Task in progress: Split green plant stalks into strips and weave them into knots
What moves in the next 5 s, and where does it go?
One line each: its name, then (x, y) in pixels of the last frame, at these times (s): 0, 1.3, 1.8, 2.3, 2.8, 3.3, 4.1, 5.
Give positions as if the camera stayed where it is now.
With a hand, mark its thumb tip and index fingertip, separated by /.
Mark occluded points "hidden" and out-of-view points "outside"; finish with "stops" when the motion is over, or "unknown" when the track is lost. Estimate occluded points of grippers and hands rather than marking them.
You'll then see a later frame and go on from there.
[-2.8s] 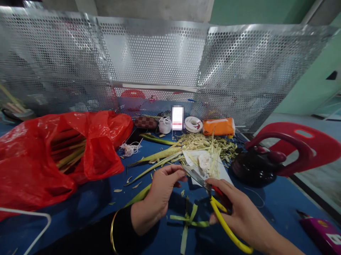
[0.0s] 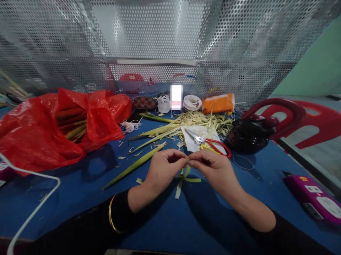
woven green strip knot: (183, 178) (185, 159) (188, 164) (188, 164) (190, 165) (188, 161) (192, 164) (192, 162)
left hand: (188, 160)/(188, 160) (187, 152)/(184, 163) (190, 161)/(189, 163) (192, 164)/(194, 163) (194, 163)/(195, 163) (191, 158)/(191, 161) (192, 165)/(193, 165) (195, 164)/(191, 165)
right hand: (189, 162)/(188, 161) (196, 158)/(198, 164) (201, 156)/(200, 159) (194, 161)/(190, 164) (195, 161)/(191, 165) (196, 162)/(189, 158) (193, 164)/(196, 170) (192, 160)/(198, 153)

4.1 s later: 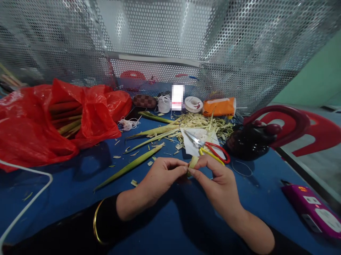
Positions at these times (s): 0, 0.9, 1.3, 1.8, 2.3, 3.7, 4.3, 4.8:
woven green strip knot: (191, 168) (191, 166) (190, 169) (188, 169) (188, 169) (183, 170) (184, 172) (186, 169)
left hand: (191, 170)/(192, 170) (194, 169)/(190, 169) (194, 169)/(188, 170) (195, 174)/(185, 167) (192, 169)/(187, 166) (187, 170)/(183, 168) (190, 171)/(185, 169) (192, 163)/(188, 167)
right hand: (192, 168)/(195, 175) (191, 164)/(197, 157) (192, 165)/(195, 160) (192, 166)/(195, 165) (191, 165)/(195, 161) (191, 168)/(186, 164) (193, 169)/(188, 172) (191, 166)/(191, 172)

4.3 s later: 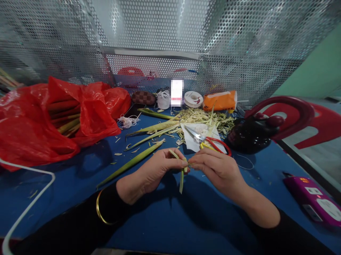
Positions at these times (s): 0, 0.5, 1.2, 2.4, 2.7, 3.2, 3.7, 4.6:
woven green strip knot: (184, 167) (187, 164) (185, 166) (188, 166) (188, 166) (186, 165) (189, 165) (190, 160)
left hand: (191, 165)/(185, 164) (192, 158)/(189, 162) (188, 170)/(186, 163) (195, 167)/(189, 166) (194, 165)/(191, 167) (194, 166)/(189, 170) (195, 164)/(192, 167) (190, 161)/(187, 166)
right hand: (193, 164)/(188, 167) (191, 161)/(192, 166) (187, 165)/(189, 168) (189, 162)/(191, 165) (194, 162)/(192, 167) (193, 162)/(191, 168) (195, 160)/(193, 166) (195, 156)/(194, 161)

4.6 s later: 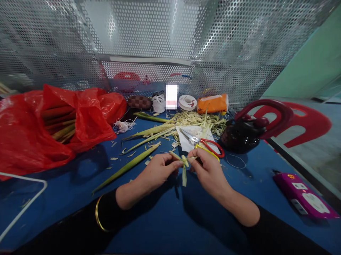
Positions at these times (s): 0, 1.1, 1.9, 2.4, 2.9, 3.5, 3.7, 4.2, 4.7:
woven green strip knot: (184, 162) (181, 165) (177, 164) (184, 167) (183, 166) (177, 164) stops
thin white thread: (235, 161) (235, 161) (235, 161) (235, 161) (235, 161) (235, 161) (235, 161) (229, 164) (223, 166)
left hand: (185, 162)/(183, 168) (185, 169)/(185, 169) (182, 162)/(179, 165) (190, 169)/(186, 169) (184, 169)/(185, 172) (182, 161)/(178, 164) (181, 161)/(177, 163) (180, 159)/(178, 163) (182, 162)/(181, 166)
right hand: (189, 158)/(189, 162) (187, 160)/(191, 170) (187, 160)/(180, 159) (189, 157)/(190, 166) (182, 160)/(188, 171) (218, 150)/(216, 152) (235, 164)/(234, 164) (234, 163)/(235, 163) (226, 155)/(233, 161)

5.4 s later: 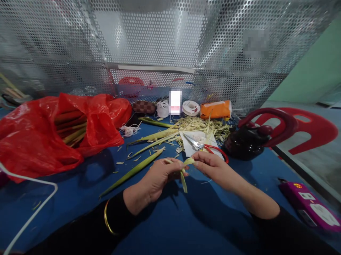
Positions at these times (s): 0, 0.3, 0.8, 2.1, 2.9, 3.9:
woven green strip knot: (182, 167) (182, 165) (178, 161) (187, 176) (185, 168) (188, 176)
left hand: (188, 165)/(183, 167) (187, 162)/(182, 165) (182, 158)/(180, 159) (195, 176)/(190, 177) (190, 167)/(188, 163) (189, 181)/(188, 179)
right hand: (190, 163)/(192, 167) (192, 166)/(194, 173) (199, 159)/(200, 165) (191, 168)/(192, 173) (186, 167)/(190, 173) (188, 167)/(192, 175)

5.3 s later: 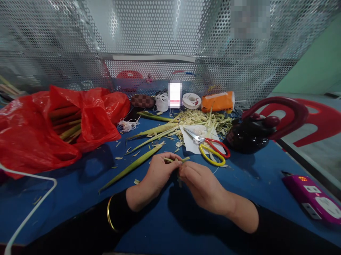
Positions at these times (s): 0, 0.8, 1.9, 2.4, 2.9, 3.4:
woven green strip knot: (179, 162) (189, 177) (177, 157) (179, 161) (182, 170) (189, 173)
left hand: (184, 163)/(182, 162) (194, 185)/(189, 177) (183, 156)/(178, 155) (187, 162)/(182, 161) (190, 174)/(188, 173) (191, 178)/(191, 176)
right hand: (186, 176)/(183, 187) (191, 159)/(191, 164) (187, 167)/(188, 174) (188, 171)/(185, 178) (191, 164)/(188, 173) (192, 155)/(192, 164)

